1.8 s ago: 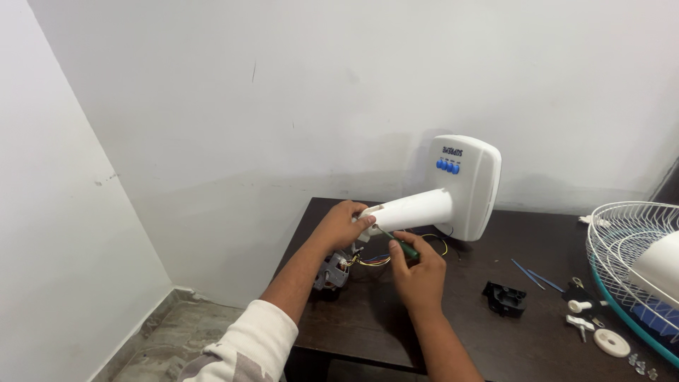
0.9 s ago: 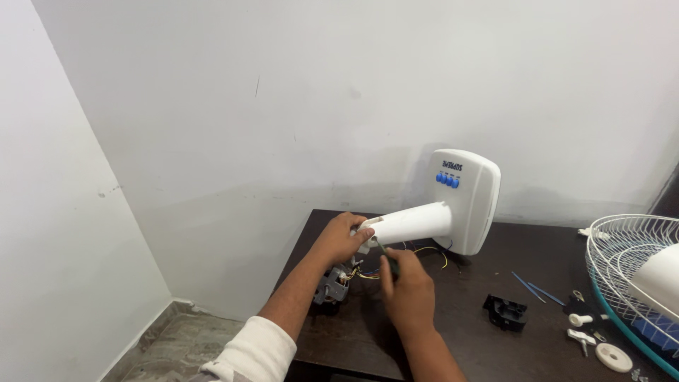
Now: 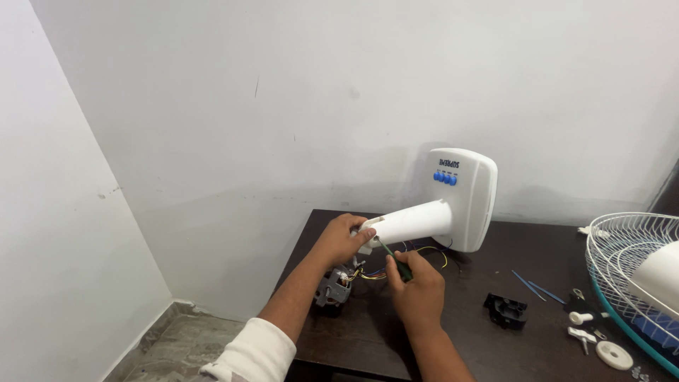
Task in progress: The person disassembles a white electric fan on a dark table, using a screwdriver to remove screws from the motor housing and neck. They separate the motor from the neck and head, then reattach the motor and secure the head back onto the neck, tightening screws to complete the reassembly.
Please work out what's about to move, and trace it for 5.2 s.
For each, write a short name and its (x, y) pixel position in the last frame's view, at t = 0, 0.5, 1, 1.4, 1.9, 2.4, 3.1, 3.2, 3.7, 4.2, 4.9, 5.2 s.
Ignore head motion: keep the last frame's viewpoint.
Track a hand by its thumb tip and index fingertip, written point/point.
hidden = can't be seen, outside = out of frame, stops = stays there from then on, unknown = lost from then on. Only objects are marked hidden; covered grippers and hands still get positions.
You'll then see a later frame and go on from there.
green-handled screwdriver: (399, 265) (405, 261) (399, 265) (400, 263) (400, 266) (397, 267) (401, 265) (400, 266) (396, 267) (396, 264) (405, 262) (414, 258)
left hand: (375, 231)/(369, 225) (374, 232)/(369, 225) (379, 236)/(373, 227) (373, 228)/(371, 224) (373, 230)/(372, 227) (374, 232)/(370, 229) (374, 230)/(370, 231) (374, 230)/(368, 232) (373, 230)/(369, 232) (374, 231)/(370, 229) (379, 235)/(367, 232) (380, 244)/(367, 232)
right hand: (389, 257)/(398, 254) (398, 257)/(404, 253) (388, 257)/(395, 253) (395, 257)/(395, 269) (391, 257)/(395, 264) (385, 260)/(391, 256) (387, 257)/(389, 249) (385, 258)/(387, 249) (382, 264)/(384, 252) (385, 256)/(390, 244) (394, 257)/(395, 251) (406, 251)/(407, 245)

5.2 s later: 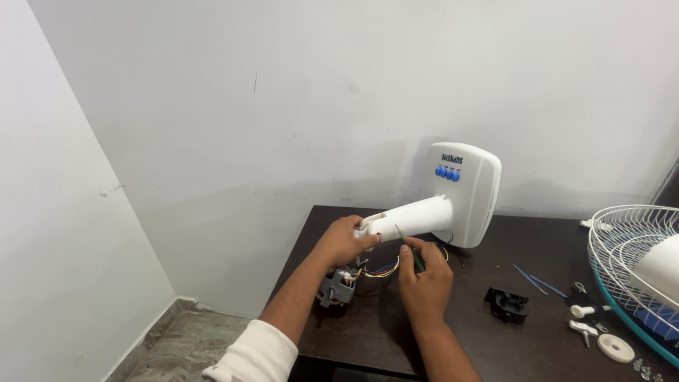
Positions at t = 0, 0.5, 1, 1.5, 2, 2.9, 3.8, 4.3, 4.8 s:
white fan stand with blue buttons: (441, 211) (432, 207) (430, 205) (427, 208) stops
green-handled screwdriver: (414, 254) (422, 251) (418, 252) (409, 263) (427, 260) (427, 265) (411, 279) (405, 298) (410, 299)
left hand: (380, 240)/(366, 227) (373, 238)/(364, 218) (386, 257)/(374, 225) (381, 276)/(384, 250) (387, 283)/(382, 248) stops
right hand: (405, 246)/(406, 240) (415, 244)/(420, 234) (408, 247)/(407, 237) (414, 246)/(396, 253) (419, 259)/(419, 250) (422, 257)/(418, 260) (402, 274)/(398, 267) (394, 291)/(389, 276) (402, 294)/(395, 278)

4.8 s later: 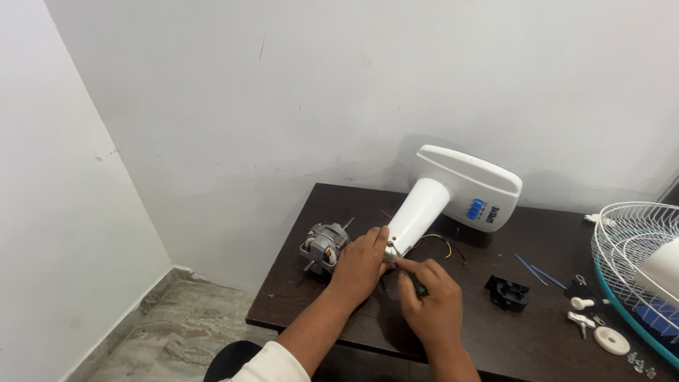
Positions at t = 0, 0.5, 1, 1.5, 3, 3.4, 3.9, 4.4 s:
green-handled screwdriver: (414, 280) (413, 231) (409, 224) (407, 224) (421, 251) (420, 257) stops
right hand: (405, 275)/(399, 259) (396, 254)/(397, 237) (396, 250)/(391, 240) (396, 247)/(396, 242) (409, 245)/(416, 241) (409, 247)/(414, 248) (414, 258)/(412, 259) (421, 255)/(416, 258)

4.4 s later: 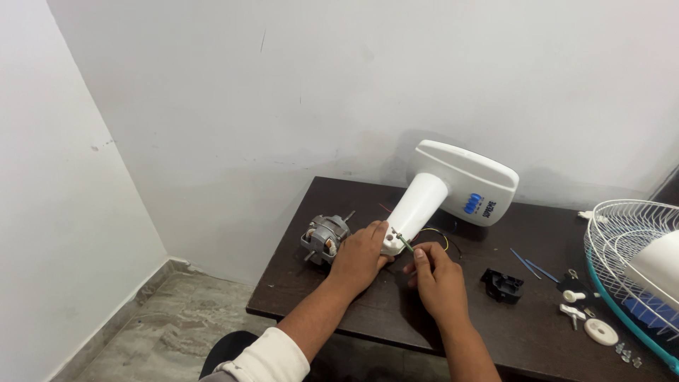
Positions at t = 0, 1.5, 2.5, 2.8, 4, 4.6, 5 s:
white fan stand with blue buttons: (431, 190) (427, 186) (427, 172) (418, 172) stops
green-handled screwdriver: (416, 253) (441, 266) hidden hidden (443, 268) stops
left hand: (391, 260)/(384, 223) (390, 247)/(382, 214) (383, 217)/(369, 189) (372, 196)/(364, 180) (371, 191)/(359, 181) (370, 192)/(358, 184) (365, 192)/(352, 184)
right hand: (418, 250)/(413, 254) (434, 262)/(440, 250) (418, 264)/(416, 261) (414, 265)/(413, 261) (505, 352)/(509, 338) (569, 360)/(589, 340) (572, 354)/(595, 331)

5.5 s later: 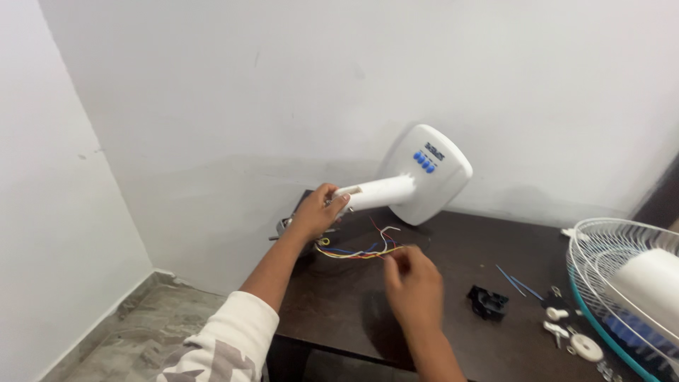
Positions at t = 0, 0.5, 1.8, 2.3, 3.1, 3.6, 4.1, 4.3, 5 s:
white fan stand with blue buttons: (401, 187) (404, 184) (430, 203) (428, 203) (430, 207) (426, 205) (438, 210) (439, 209) (452, 210)
metal pivot bolt: (350, 210) (352, 210) (363, 227) (358, 235) (551, 359) (512, 316) stops
left hand: (345, 196)/(338, 193) (343, 197)/(345, 195) (353, 206)/(354, 206) (352, 205)/(353, 205) (354, 207)/(353, 207) (352, 206)/(355, 212) (362, 210)/(363, 213) (364, 211)/(363, 213) (374, 223)/(359, 225)
right hand: (390, 258)/(396, 259) (367, 228)/(369, 228) (363, 234)/(367, 241) (358, 236)/(365, 245) (538, 367)/(550, 379) (394, 236)/(418, 217) (452, 232)/(493, 228) (458, 231)/(517, 233) (475, 234)/(502, 242)

